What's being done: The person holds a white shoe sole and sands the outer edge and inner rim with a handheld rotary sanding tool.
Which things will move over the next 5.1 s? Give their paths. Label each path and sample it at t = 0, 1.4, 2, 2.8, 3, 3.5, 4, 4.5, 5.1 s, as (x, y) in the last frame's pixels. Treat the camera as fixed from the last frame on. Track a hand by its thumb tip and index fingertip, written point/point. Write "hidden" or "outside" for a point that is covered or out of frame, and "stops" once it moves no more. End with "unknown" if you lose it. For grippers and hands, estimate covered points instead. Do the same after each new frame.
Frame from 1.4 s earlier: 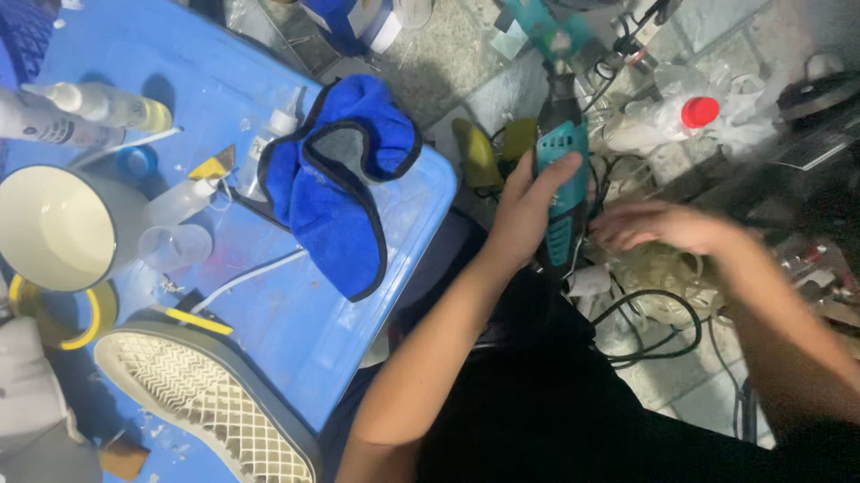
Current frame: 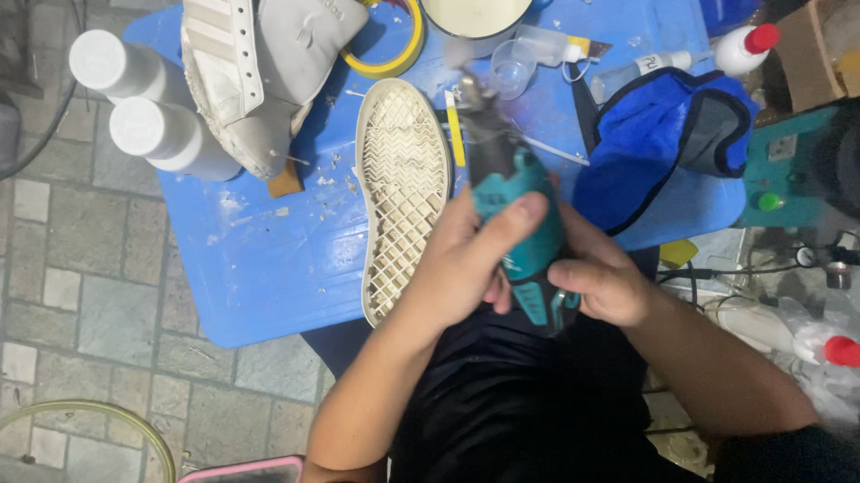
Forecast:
white rubber shoe sole: (403, 201) (371, 269) (383, 215) (379, 226) (371, 230) (370, 232) (376, 230) stops
teal rotary sanding tool: (515, 212) (562, 179) (586, 193) (577, 151) (525, 146) (500, 146) (513, 175) (514, 181) (507, 170)
left hand: (516, 212)/(549, 195) (330, 276)/(386, 194) (359, 174)/(406, 126) (347, 182)/(397, 148) (343, 188)/(392, 148) (348, 185)/(392, 150) (350, 181)/(393, 151) (346, 179)/(394, 151) (348, 176)/(400, 155)
right hand: (553, 270)/(504, 216) (627, 257)/(546, 181) (657, 234)/(555, 170) (569, 203)/(556, 112) (526, 189)/(502, 103) (505, 182)/(475, 107) (513, 204)/(483, 132) (519, 215)/(485, 147) (509, 204)/(477, 134)

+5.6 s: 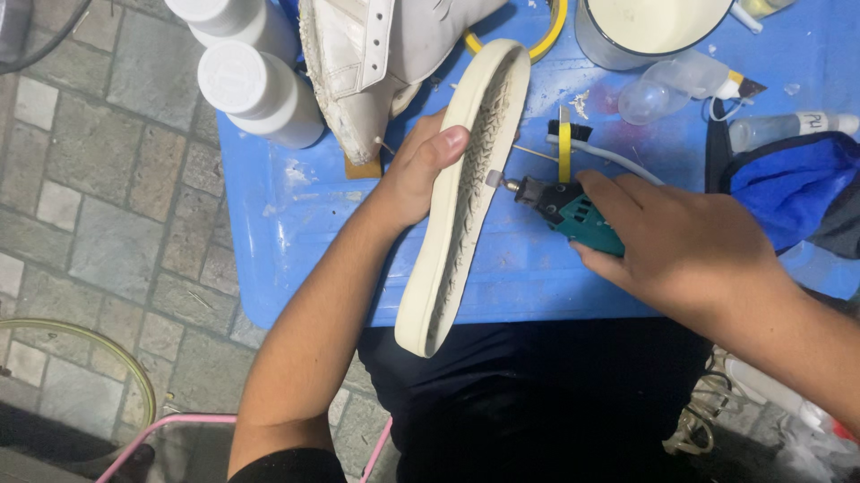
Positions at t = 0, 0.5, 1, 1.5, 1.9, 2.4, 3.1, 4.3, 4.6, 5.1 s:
teal rotary sanding tool: (597, 224) (595, 228) (596, 232) (595, 234) (596, 233) (593, 237) (596, 234) (583, 270) (578, 279) (579, 286)
left hand: (457, 131)/(500, 142) (457, 127)/(504, 134) (447, 119)/(510, 119) (452, 120)/(511, 125) (450, 119)/(511, 124) (451, 122)/(512, 126) (446, 120)/(506, 123) stops
right hand: (584, 256)/(593, 171) (578, 260)/(585, 180) (585, 262)/(587, 187) (583, 267)/(583, 187) (584, 267)/(582, 186) (586, 274)/(581, 194) (588, 270)/(584, 191) (579, 299)/(572, 228) (573, 306)/(562, 237) (565, 312)/(555, 239)

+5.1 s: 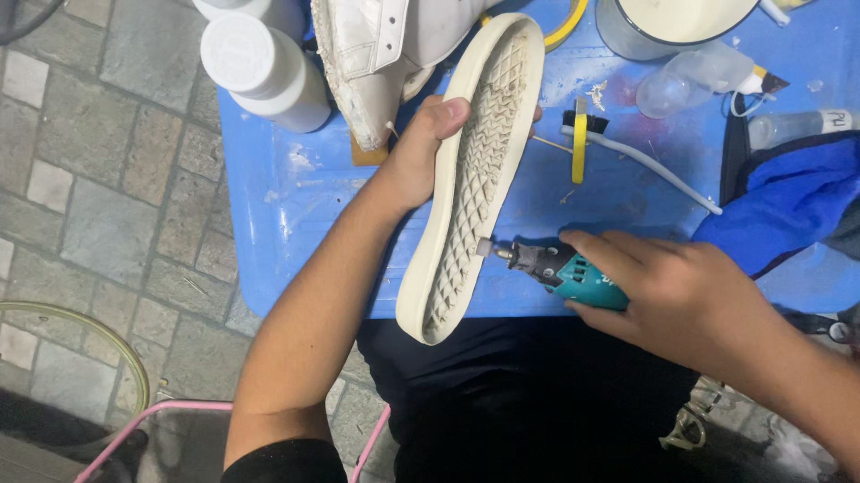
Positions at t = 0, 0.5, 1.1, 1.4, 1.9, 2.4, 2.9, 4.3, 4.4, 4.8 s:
white rubber shoe sole: (472, 176) (491, 175) (499, 171) (499, 171) (494, 173) (503, 181) (514, 156) stops
teal rotary sanding tool: (594, 282) (665, 261) (659, 200) (663, 200) (644, 216) (637, 225) (642, 235) (627, 226) (620, 239) (621, 235)
left hand: (464, 103)/(525, 109) (471, 125)/(476, 58) (661, 325)/(594, 205) (651, 321)/(585, 204) (457, 235)/(415, 188) (485, 239)/(500, 195) (504, 123)/(530, 93) (508, 113)/(538, 134) stops
right hand: (577, 308)/(571, 233) (683, 273)/(610, 233) (658, 195)/(627, 159) (659, 204)/(636, 160) (661, 207)/(604, 186) (664, 219)/(588, 182) (646, 237)/(590, 195) (599, 256)/(608, 180) (596, 269)/(601, 191) (602, 266)/(609, 182)

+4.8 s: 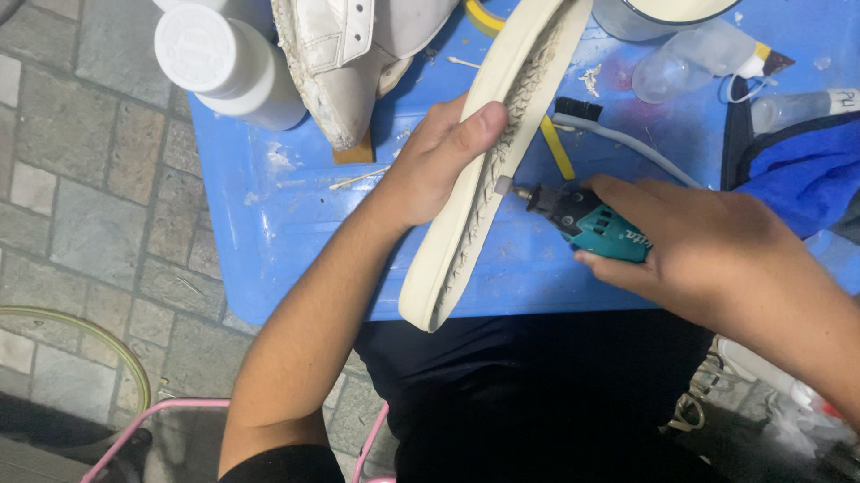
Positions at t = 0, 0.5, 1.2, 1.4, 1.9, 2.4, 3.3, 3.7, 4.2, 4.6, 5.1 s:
teal rotary sanding tool: (614, 233) (620, 221) (608, 237) (595, 266) (604, 262) (604, 252) (592, 277) (599, 263) (592, 280) (594, 280) (579, 300)
left hand: (493, 113)/(524, 128) (497, 115)/(529, 123) (493, 110)/(529, 116) (489, 109)/(529, 110) (451, 83)/(526, 112) (450, 79)/(528, 115) (458, 82)/(521, 122) (467, 81)/(526, 117) (472, 88)/(521, 121) (477, 92)/(524, 107) (485, 95)/(529, 95)
right hand: (594, 266)/(601, 177) (596, 254)/(612, 169) (584, 264)/(591, 185) (576, 294)/(578, 221) (581, 282)/(581, 211) (581, 279)/(586, 201) (584, 308)/(578, 230) (586, 292)/(586, 212) (582, 309)/(578, 231) (583, 310)/(581, 231) (570, 329)/(560, 250)

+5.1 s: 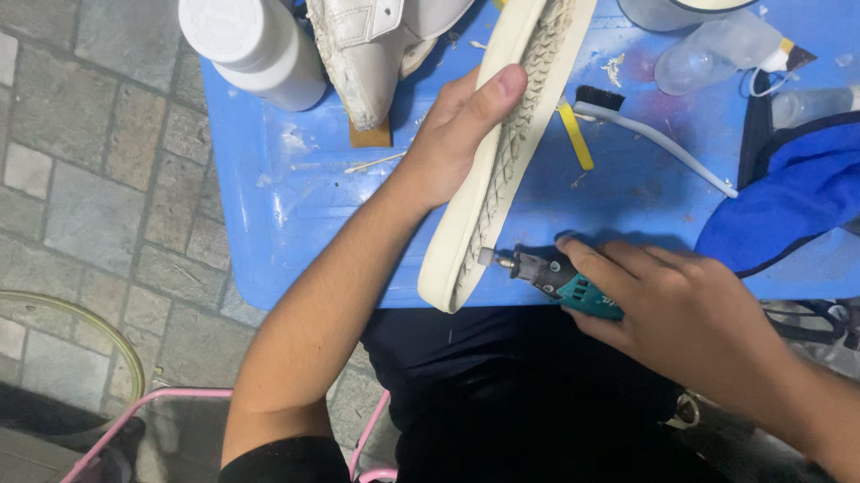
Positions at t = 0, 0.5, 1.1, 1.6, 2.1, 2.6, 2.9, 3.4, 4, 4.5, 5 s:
white rubber shoe sole: (507, 136) (509, 132) (474, 107) (474, 110) (469, 111) (465, 108) (424, 106) (413, 107) (409, 110) (378, 135) (344, 155)
teal rotary sanding tool: (594, 293) (602, 290) (623, 250) (621, 253) (616, 269) (614, 276) (633, 246) (622, 268) (619, 271) (624, 268) (653, 210)
left hand: (511, 77)/(550, 82) (503, 69)/(544, 110) (414, 101)/(507, 47) (421, 104)/(499, 41) (414, 110)/(501, 40) (404, 128)/(495, 28) (367, 231)/(477, 11) (361, 241)/(461, 8) (368, 243)/(462, 12) (386, 282)/outside (451, 228)/outside
right hand: (584, 321)/(576, 242) (587, 318)/(580, 242) (603, 274)/(598, 194) (609, 280)/(590, 201) (607, 297)/(580, 220) (596, 302)/(577, 228) (616, 273)/(604, 195) (602, 293)/(592, 219) (600, 297)/(589, 223) (606, 293)/(595, 218) (623, 236)/(636, 146)

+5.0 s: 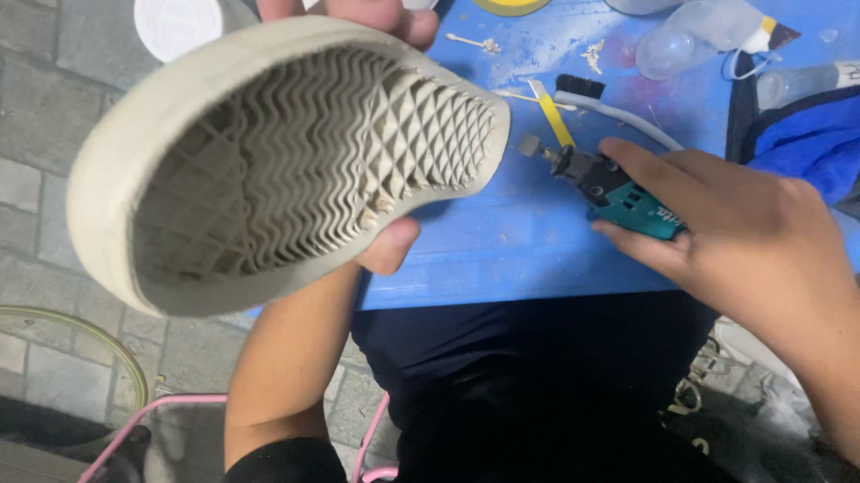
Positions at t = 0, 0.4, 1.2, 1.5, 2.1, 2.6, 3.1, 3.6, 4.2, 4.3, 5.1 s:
white rubber shoe sole: (309, 161) (361, 235) (370, 213) (368, 211) (370, 212) (374, 219) (370, 219) (367, 221) (395, 210) (413, 211) (460, 187)
teal rotary sanding tool: (636, 208) (631, 218) (634, 195) (625, 209) (628, 205) (624, 213) (620, 218) (615, 221) (709, 209) (714, 212) (660, 150)
left hand: (417, 231)/outside (499, 249)/(472, 109) (495, 249)/(474, 104) (496, 248)/(473, 101) (496, 242)/(471, 97) (498, 244)/(467, 92) (503, 241)/(464, 92) (497, 241)/(460, 93) (500, 281)/(493, 108) (502, 296)/(504, 120) (415, 123)/(497, 89)
right hand: (608, 235)/(617, 144) (603, 245)/(607, 154) (612, 229)/(620, 132) (600, 233)/(603, 144) (596, 231)/(605, 141) (594, 239)/(600, 153) (591, 251)/(596, 161) (588, 250)/(596, 161) (668, 227)/(661, 173) (711, 204)/(665, 159) (678, 117)/(599, 91)

